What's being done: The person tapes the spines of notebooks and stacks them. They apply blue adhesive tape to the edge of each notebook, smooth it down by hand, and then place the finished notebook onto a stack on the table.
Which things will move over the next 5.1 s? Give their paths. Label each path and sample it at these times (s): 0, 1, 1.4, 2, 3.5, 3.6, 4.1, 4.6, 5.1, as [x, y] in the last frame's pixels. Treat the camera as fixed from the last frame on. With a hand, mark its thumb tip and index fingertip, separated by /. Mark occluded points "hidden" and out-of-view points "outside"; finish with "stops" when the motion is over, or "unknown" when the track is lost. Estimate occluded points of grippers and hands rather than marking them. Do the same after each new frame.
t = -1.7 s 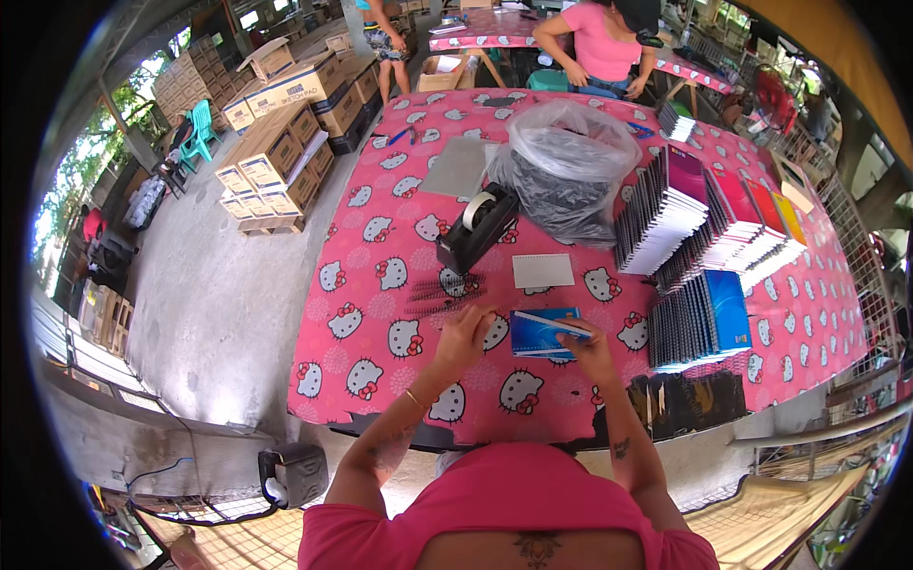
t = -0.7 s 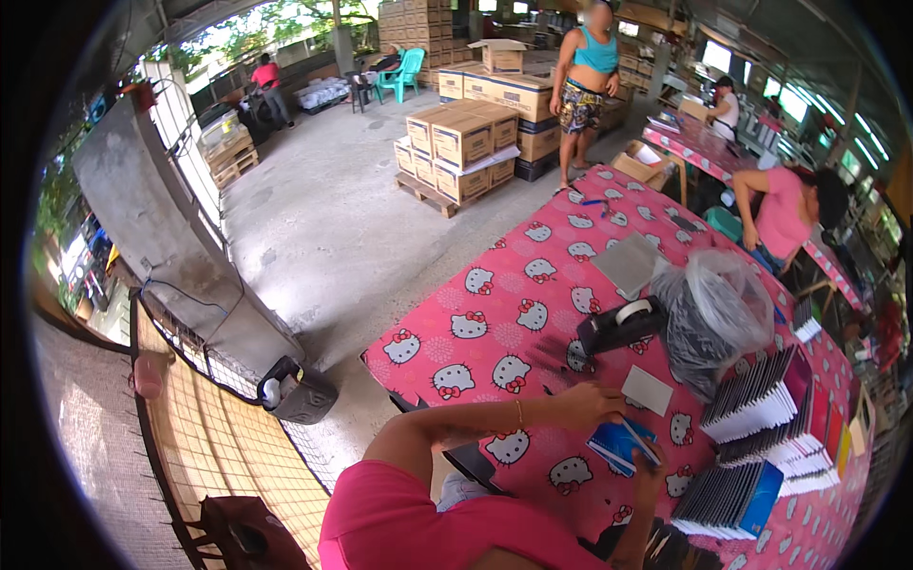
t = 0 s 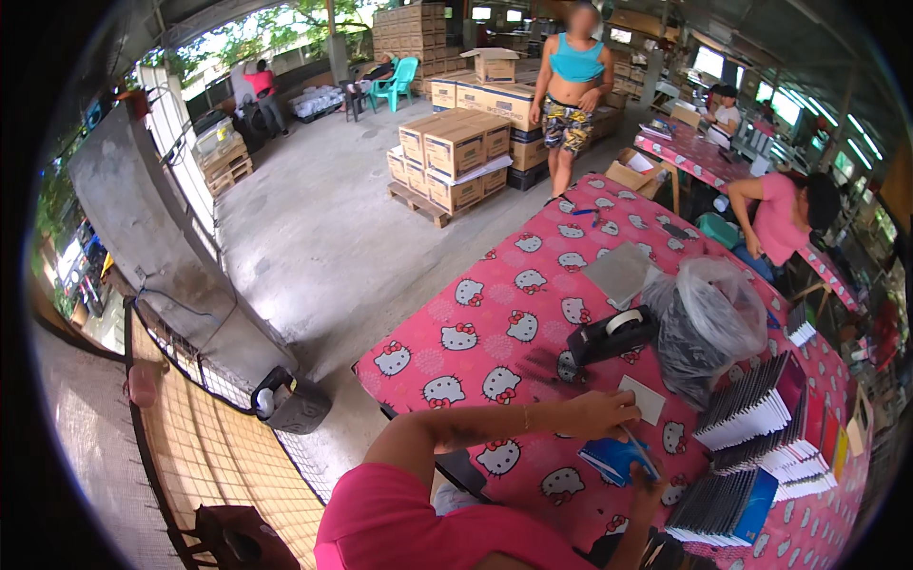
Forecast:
blue notebook: [639, 453] [629, 443] [617, 446] [624, 449] [757, 511] [768, 507] [762, 502] stops
left hand: [622, 441]/[639, 417] [617, 464]/[643, 421] [605, 478]/[630, 440] [625, 472]/[649, 435] [768, 492]/[787, 478] [775, 487]/[789, 476] [620, 458]/[629, 450] [612, 446]/[636, 435] [550, 383]/[562, 370]
right hand: [635, 465]/[642, 454] [624, 450]/[626, 438] [612, 452]/[618, 436] [614, 453]/[620, 439] [760, 516]/[775, 492] [776, 505]/[787, 484] [768, 521]/[779, 508] [627, 460]/[650, 442] [622, 456]/[629, 447]

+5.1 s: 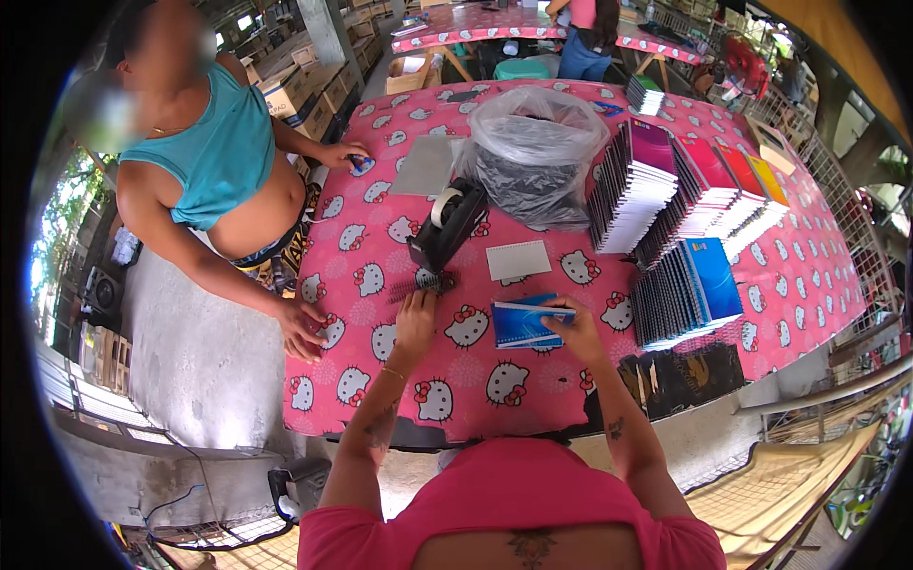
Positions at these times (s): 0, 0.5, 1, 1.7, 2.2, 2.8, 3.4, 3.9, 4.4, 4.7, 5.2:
blue notebook: [534, 311] [534, 313] [533, 305] [535, 306] [538, 309] [539, 322] [539, 308] [538, 312] [540, 312] [538, 319] [561, 333]
black spiral coil: [419, 296] [428, 304] [456, 313] [467, 294] [487, 279] hidden hidden hidden hidden hidden hidden
left hand: [434, 304]/[434, 287] [450, 315]/[441, 306] [482, 310]/[481, 296] [497, 306]/[495, 291] [521, 337]/[504, 287] [526, 344]/[517, 291] [535, 321]/[527, 281] [549, 335]/[537, 285] [544, 333]/[542, 298] [544, 320]/[544, 308] [569, 342]/[575, 328]
right hand: [543, 320]/[544, 308] [542, 318]/[539, 306] [543, 317]/[538, 305] [543, 319]/[537, 305] [544, 313]/[542, 297] [536, 322]/[532, 305] [535, 320]/[531, 302] [535, 324]/[527, 305] [534, 323]/[530, 305] [561, 320]/[559, 306] [594, 343]/[594, 336]

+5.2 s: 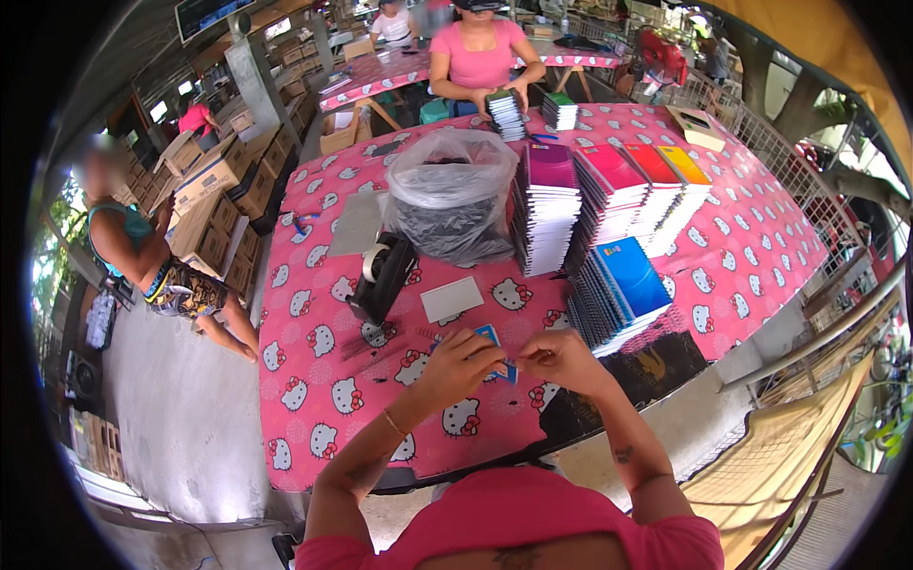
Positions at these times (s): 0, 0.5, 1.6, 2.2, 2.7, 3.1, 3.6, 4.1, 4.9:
blue notebook: [489, 362] [617, 314] [632, 276] stops
black spiral coil: hidden hidden hidden hidden [380, 354] [400, 364] [401, 363] [407, 353] hidden
left hand: [500, 369]/[502, 355] [626, 327]/[636, 307] [552, 321]/[563, 301] [465, 363]/[469, 345] [410, 361]/[402, 340] [420, 359]/[418, 351] [422, 359]/[420, 350] [437, 358]/[433, 343] [473, 374]/[446, 324]
right hand: [525, 365]/[524, 358] [649, 325]/[651, 320] [657, 326]/[683, 277] [497, 357]/[501, 322] [481, 356]/[480, 340] [481, 356]/[475, 346] [480, 356]/[472, 344] [482, 357]/[474, 346] [476, 346]/[477, 325]

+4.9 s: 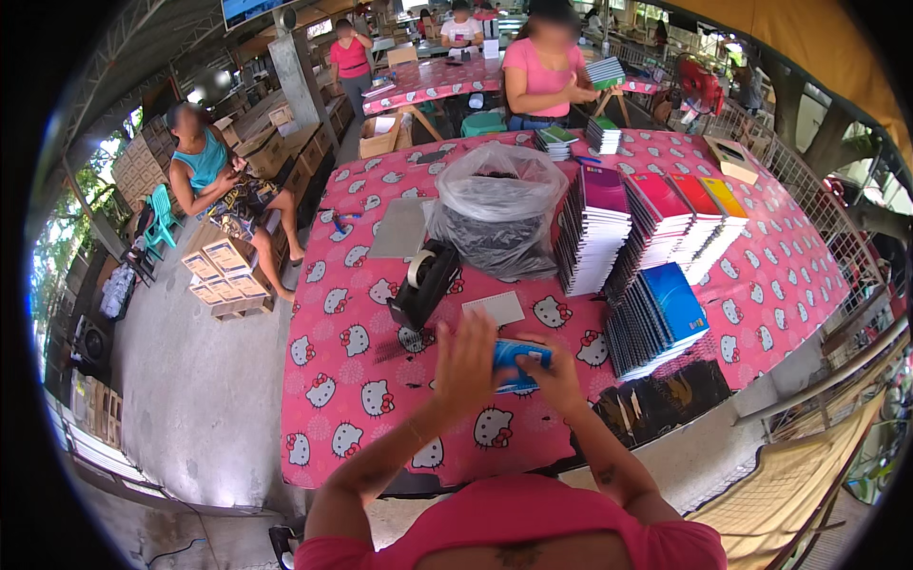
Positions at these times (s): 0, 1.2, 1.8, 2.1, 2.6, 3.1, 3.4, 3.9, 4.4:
blue notebook: [514, 358] [512, 365] [519, 357] [519, 361] [517, 367] [686, 302] [681, 291] [682, 300] [682, 300]
blue notebook: [503, 371] [503, 371] [503, 371] [503, 371] [503, 371] [503, 371] [503, 371] [508, 365] [525, 356]
left hand: [514, 386]/[493, 335] [540, 371]/[529, 324] [521, 358]/[516, 351] [518, 358]/[514, 350] [520, 366]/[520, 356] [672, 305]/[677, 277] [674, 271]/[675, 252] [509, 378]/[516, 363] [505, 361]/[510, 346]
right hand: [521, 358]/[522, 338] [526, 366]/[529, 325] [511, 366]/[510, 334] [521, 365]/[520, 335] [540, 364]/[536, 360] [680, 333]/[693, 287] [687, 286]/[686, 262] [698, 353]/[699, 330] [531, 365]/[533, 336]

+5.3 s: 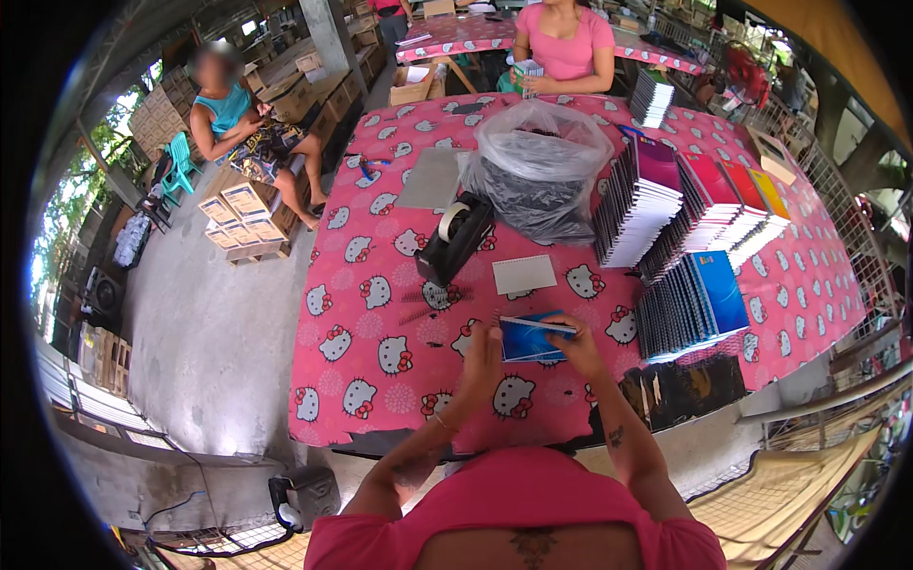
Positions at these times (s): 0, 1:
left hand: [479, 329]/[481, 320] [498, 324]/[497, 315]

